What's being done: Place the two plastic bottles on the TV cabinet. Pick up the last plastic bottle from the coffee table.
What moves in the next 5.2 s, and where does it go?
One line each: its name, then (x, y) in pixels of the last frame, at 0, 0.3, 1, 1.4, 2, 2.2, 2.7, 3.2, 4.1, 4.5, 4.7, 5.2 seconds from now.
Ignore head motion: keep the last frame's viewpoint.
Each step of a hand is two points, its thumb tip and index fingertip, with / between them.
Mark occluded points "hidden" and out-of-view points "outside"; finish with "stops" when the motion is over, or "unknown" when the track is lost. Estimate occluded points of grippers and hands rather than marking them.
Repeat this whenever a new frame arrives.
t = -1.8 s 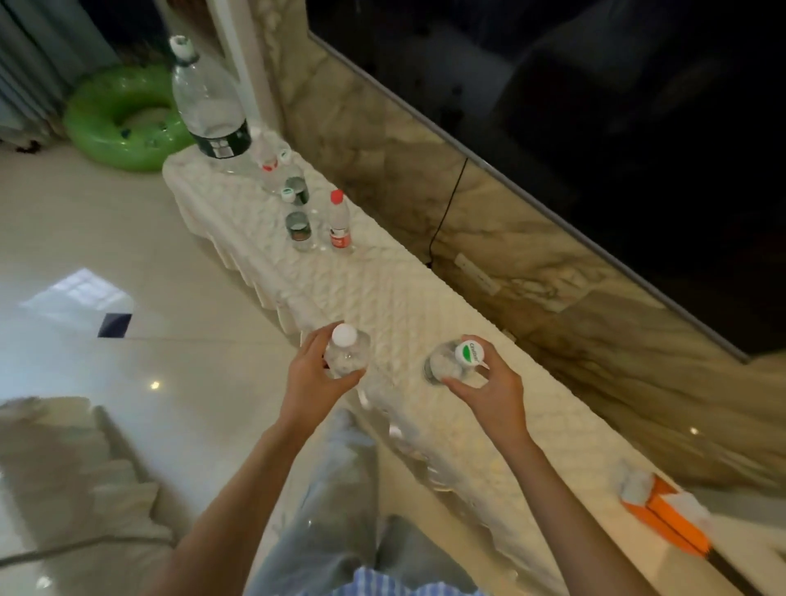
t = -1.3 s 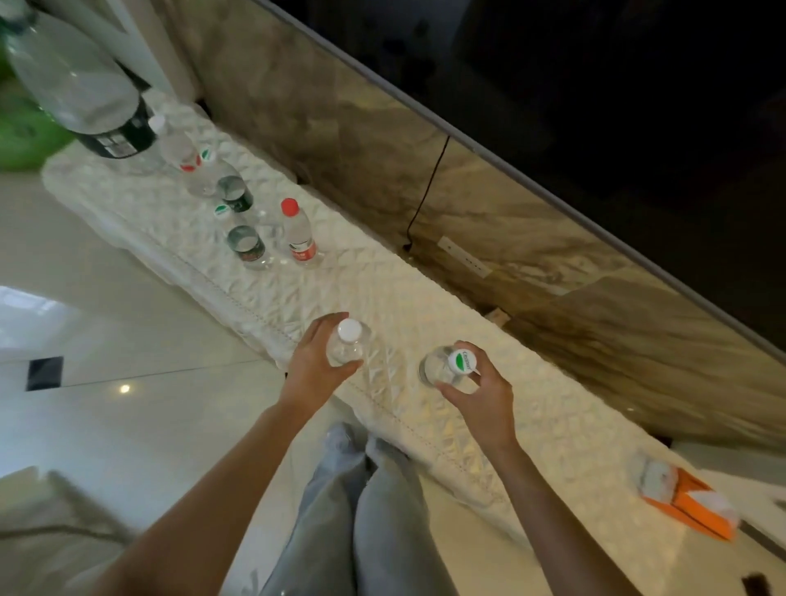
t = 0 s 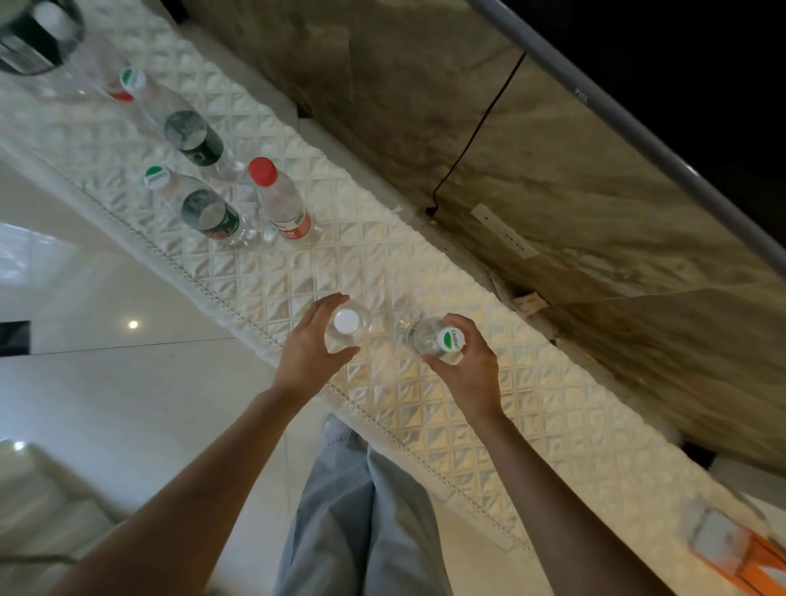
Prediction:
left hand: (357, 351)/(344, 297) (357, 356)/(343, 300) (238, 456)/(213, 412) outside outside outside outside outside outside outside outside outside
right hand: (424, 358)/(444, 320) (426, 362)/(449, 320) (439, 418)/(448, 366) outside/(302, 545) outside outside outside outside outside outside outside outside

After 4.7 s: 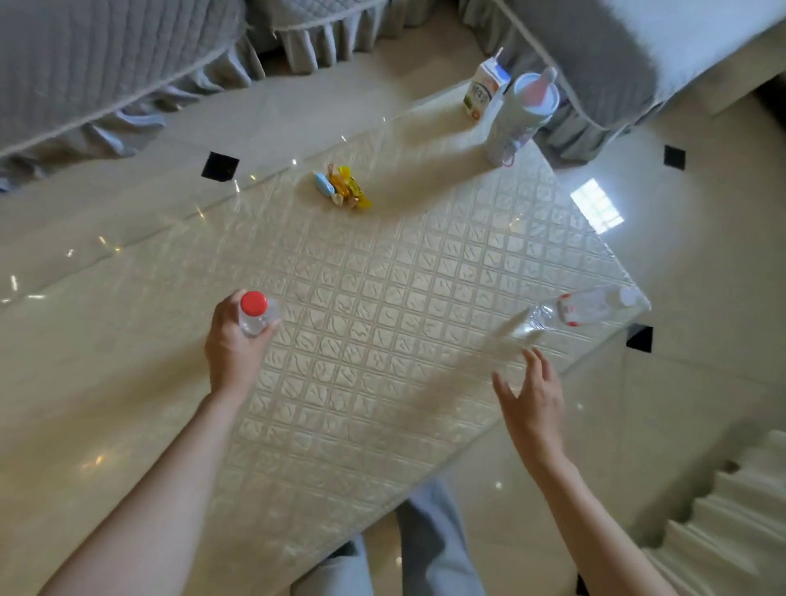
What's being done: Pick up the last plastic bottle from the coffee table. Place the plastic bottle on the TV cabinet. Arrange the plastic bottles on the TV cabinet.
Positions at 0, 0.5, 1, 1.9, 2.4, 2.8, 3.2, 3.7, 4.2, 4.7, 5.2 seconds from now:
red-capped bottle with red and blue label: (255, 313) (455, 316) (500, 291) outside outside outside outside outside outside outside outside
clear bottle with white cap and red label: (583, 307) (582, 308) (609, 309) outside outside hidden outside outside outside outside hidden
left hand: (280, 323)/(245, 295) (487, 327)/(469, 290) (543, 304)/(525, 259) outside outside outside outside outside outside outside outside
right hand: (496, 376)/(524, 353) (576, 325)/(623, 290) (606, 322)/(634, 285) outside outside unknown

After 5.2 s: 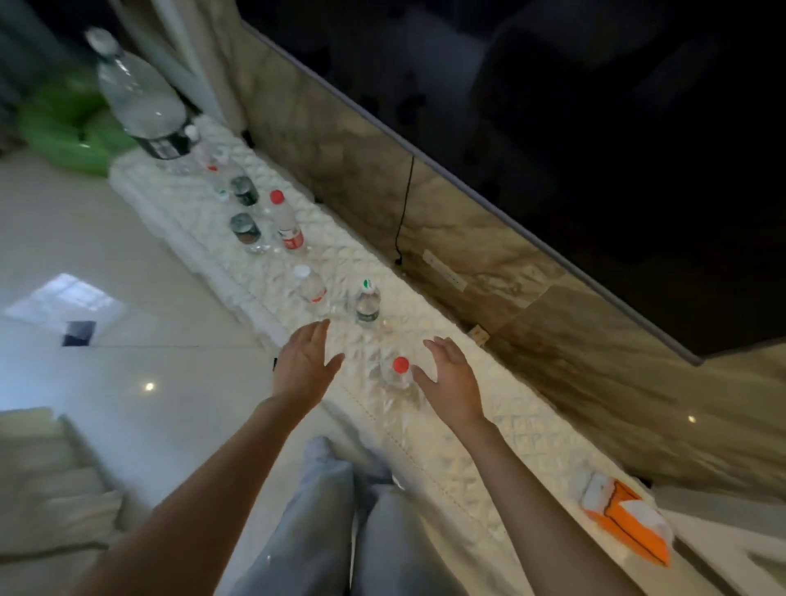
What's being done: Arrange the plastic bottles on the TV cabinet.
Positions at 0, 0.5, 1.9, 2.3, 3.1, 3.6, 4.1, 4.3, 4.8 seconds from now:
left hand: (340, 356)/(323, 322) (131, 310)/(113, 296) (94, 115)/(86, 96) (132, 105)/(136, 87) (197, 163)/(211, 140) (203, 161)/(217, 141) (210, 162)/(225, 140) stops
right hand: (414, 363)/(426, 339) (235, 273)/(247, 257) (164, 92)/(182, 88) (179, 110)/(201, 106) (221, 174)/(245, 167) (218, 171)/(241, 159) stops

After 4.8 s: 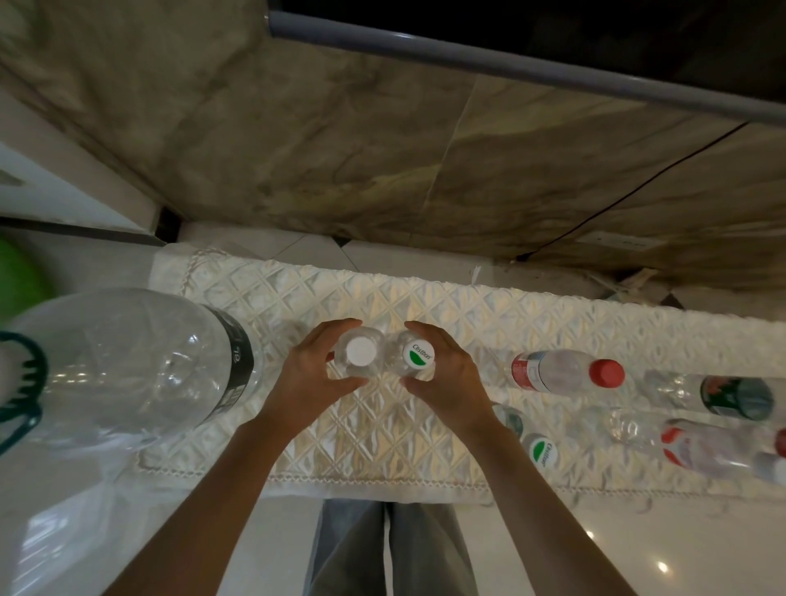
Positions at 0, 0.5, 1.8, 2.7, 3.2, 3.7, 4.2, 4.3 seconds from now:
green-label bottle with green and white cap: (524, 434) (524, 434) (524, 434) (518, 430) (472, 440) (358, 435) (355, 419) (354, 421)
red-capped bottle with red label: (560, 371) (560, 371) (560, 371) (559, 370) (542, 398) (430, 423) (408, 413) (409, 412)
left hand: (365, 381)/(359, 323) (366, 381)/(358, 319) (499, 505)/(481, 450) (529, 451)/(504, 404) (487, 464)/(459, 412) (371, 464)/(351, 410) (369, 450)/(346, 393) (368, 450)/(346, 397)
right hand: (405, 381)/(408, 325) (402, 385)/(411, 325) (656, 488)/(664, 445) (554, 395)/(578, 349) (528, 423)/(562, 378) (411, 448)/(448, 400) (387, 435)/(424, 392) (389, 436)/(425, 391)

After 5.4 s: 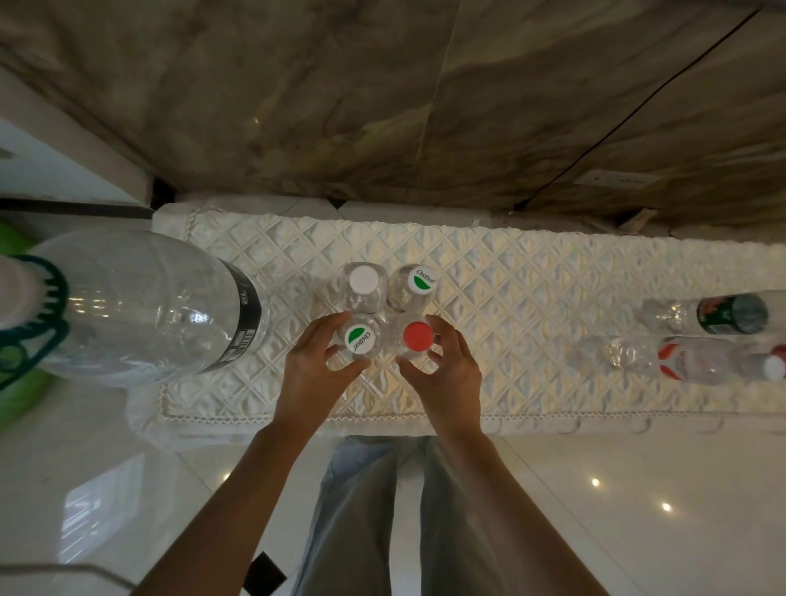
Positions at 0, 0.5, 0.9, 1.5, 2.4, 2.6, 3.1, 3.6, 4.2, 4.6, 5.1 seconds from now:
clear bottle with white cap and red label: (690, 359) (690, 359) (690, 359) (690, 359) (690, 359) (690, 359) (690, 359) (690, 359) (692, 360) (640, 347) (505, 342)
green-label bottle with green and white cap: (729, 313) (729, 313) (729, 313) (729, 313) (729, 313) (729, 313) (729, 313) (729, 313) (728, 312) (669, 302) (520, 287)
left hand: (368, 365)/(352, 317) (373, 361)/(353, 315) (373, 361)/(353, 315) (375, 362)/(350, 313) (400, 424)/(392, 379) (511, 418)/(491, 373) outside (779, 402)/(755, 338) (745, 377)/(707, 336) (689, 364)/(649, 320) (546, 352)/(495, 333)
right hand: (395, 358)/(428, 316) (398, 355)/(431, 312) (400, 355)/(433, 316) (394, 361)/(435, 314) (588, 428)/(589, 398) (703, 435)/(681, 400) outside outside (760, 325)/outside (697, 323)/(716, 277) (547, 315)/(534, 261)

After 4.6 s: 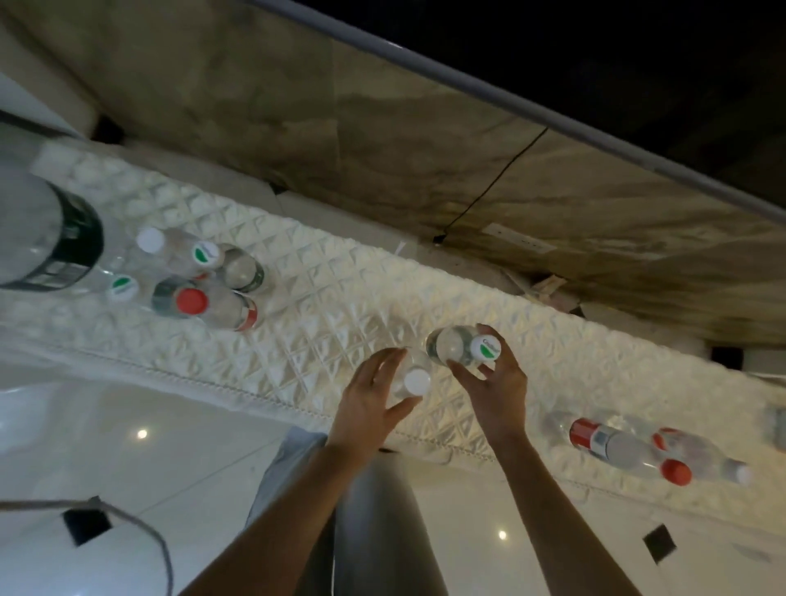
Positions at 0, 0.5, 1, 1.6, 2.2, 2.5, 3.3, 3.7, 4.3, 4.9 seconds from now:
clear bottle with white cap and red label: (409, 374) (292, 337) (263, 330) (269, 321) (263, 318) (265, 316) (266, 324) stops
green-label bottle with green and white cap: (461, 345) (326, 293) (294, 287) (288, 283) (279, 276) stops
left hand: (420, 394)/(404, 349) (306, 351)/(262, 321) (275, 331)/(232, 323) (283, 330)/(232, 319) (280, 324)/(227, 319) (282, 324)/(227, 320) (287, 330)/(226, 325) (277, 370)/(246, 353) (411, 469)/(389, 441) (620, 520)/(595, 478)
right hand: (449, 364)/(478, 329) (312, 318)/(315, 268) (287, 308)/(268, 268) (289, 304)/(263, 267) (283, 298)/(253, 261) (282, 296)/(253, 261) (288, 293)/(263, 251) (334, 295)/(325, 273) (504, 441)/(506, 419) (737, 546)/(736, 521)

